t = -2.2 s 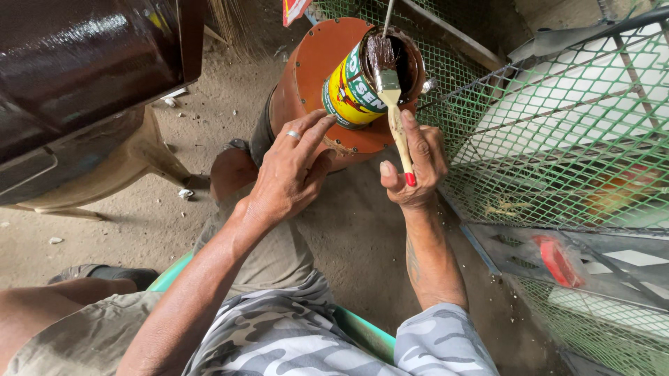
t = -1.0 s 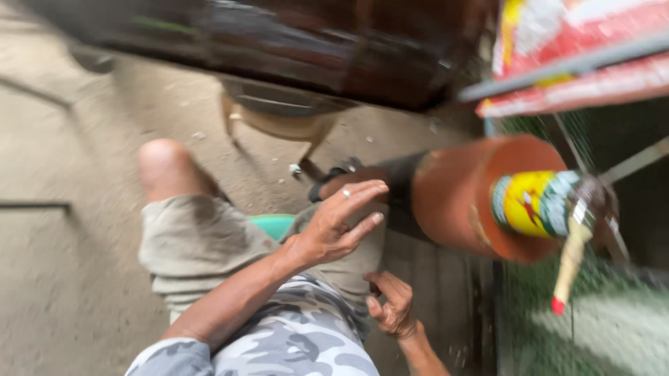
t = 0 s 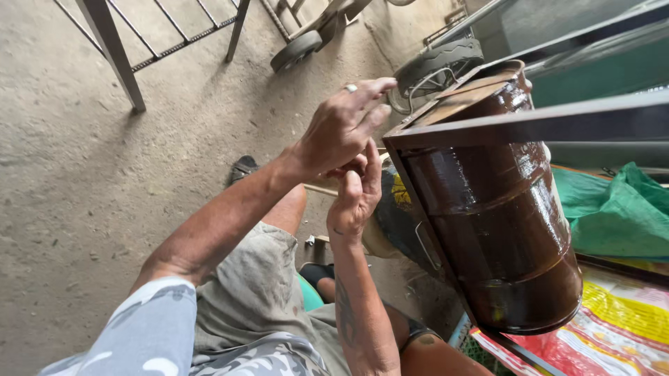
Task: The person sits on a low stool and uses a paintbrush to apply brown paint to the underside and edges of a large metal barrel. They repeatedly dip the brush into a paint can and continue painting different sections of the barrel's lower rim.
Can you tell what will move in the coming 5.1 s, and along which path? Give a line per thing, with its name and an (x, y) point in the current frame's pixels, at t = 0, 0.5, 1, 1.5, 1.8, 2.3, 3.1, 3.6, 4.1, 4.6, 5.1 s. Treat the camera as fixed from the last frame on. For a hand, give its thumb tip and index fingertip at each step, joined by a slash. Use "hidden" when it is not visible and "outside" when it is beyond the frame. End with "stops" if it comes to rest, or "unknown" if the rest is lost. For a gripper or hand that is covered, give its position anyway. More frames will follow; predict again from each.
brown-painted metal barrel with frame legs: (489, 204) (489, 204) (488, 183) (489, 170) (486, 173) (493, 168) (488, 183) (482, 179) (485, 191) (498, 204) (512, 213)
left hand: (380, 110)/(387, 87) (408, 100)/(414, 87) (390, 102)/(388, 99) (374, 86)/(368, 86) (362, 90)/(359, 87) (357, 117)/(358, 113) (352, 145)/(355, 121) (347, 125)/(371, 110) (331, 130)/(351, 113) (333, 140)/(350, 123) (332, 160)/(342, 143)
right hand: (350, 173)/(363, 136) (333, 157)/(344, 125) (320, 152)/(348, 114) (304, 173)/(324, 136) (290, 198)/(304, 160) (304, 209)/(315, 171) (305, 216)/(326, 177) (320, 160)/(368, 132) (304, 169)/(361, 143) (305, 181)/(364, 158) (299, 208)/(356, 178)

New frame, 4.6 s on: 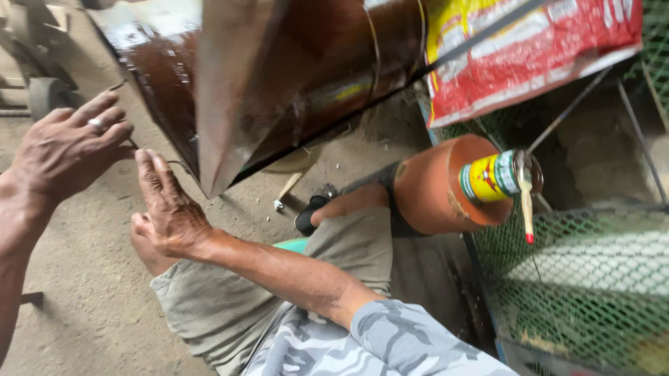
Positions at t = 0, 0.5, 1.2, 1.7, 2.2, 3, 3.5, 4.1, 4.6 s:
brown-painted metal barrel with frame legs: (277, 68) (286, 62) (274, 74) (231, 85) (262, 81) (290, 74) (301, 61) (243, 81) (237, 102)
left hand: (129, 153)/(126, 124) (147, 171)/(135, 149) (145, 177)/(140, 165) (135, 191)/(139, 173) (165, 203)/(156, 191) (245, 215)/(235, 210) (269, 207)/(255, 208) (272, 202)/(255, 207) (273, 200)/(257, 205)
right hand: (134, 216)/(146, 150) (158, 239)/(162, 172) (167, 239)/(168, 178) (170, 246)/(177, 226) (212, 256)/(207, 218) (272, 235)/(257, 217) (289, 213)/(273, 203) (283, 194)/(276, 192) (283, 189)/(277, 193)

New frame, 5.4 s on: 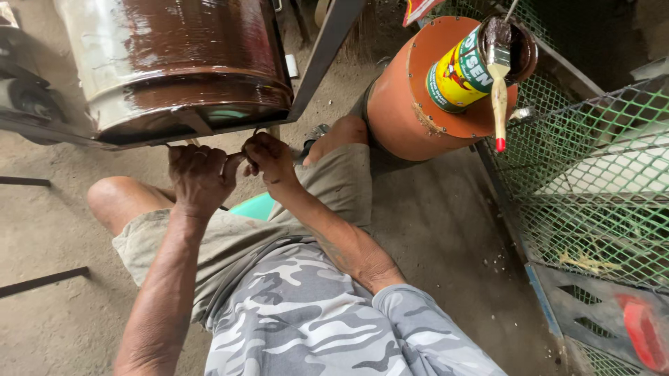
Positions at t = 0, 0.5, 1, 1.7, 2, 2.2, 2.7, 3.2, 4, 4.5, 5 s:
brown-painted metal barrel with frame legs: (183, 52) (174, 52) (164, 38) (160, 20) (159, 11) (152, 7) outside outside (166, 41) (170, 50) (176, 39)
left hand: (240, 154)/(222, 166) (242, 155)/(227, 163) (236, 157)/(224, 157) (241, 155)/(230, 158) (241, 156)/(230, 160) (237, 153)/(227, 158) (241, 156)/(233, 159) (251, 167)/(248, 152) (236, 140)/(226, 145) (236, 140)/(227, 146) (233, 142)/(231, 132)
right hand: (251, 147)/(249, 151) (256, 141)/(254, 145) (259, 144)/(249, 143) (234, 204)/(234, 195) (232, 210)/(236, 201) (233, 210)/(233, 198) (241, 224)/(242, 207) (244, 235)/(240, 203) (251, 225)/(247, 202) (260, 166)/(252, 156) (257, 136)/(248, 129)

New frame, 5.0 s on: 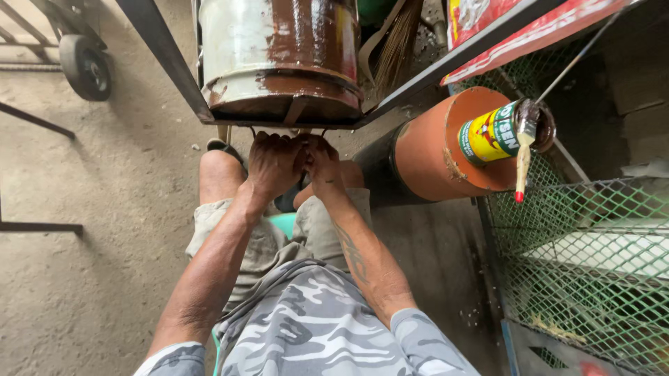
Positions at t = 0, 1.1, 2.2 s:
left hand: (303, 149)/(304, 140) (299, 141)/(294, 140) (295, 138)/(289, 139)

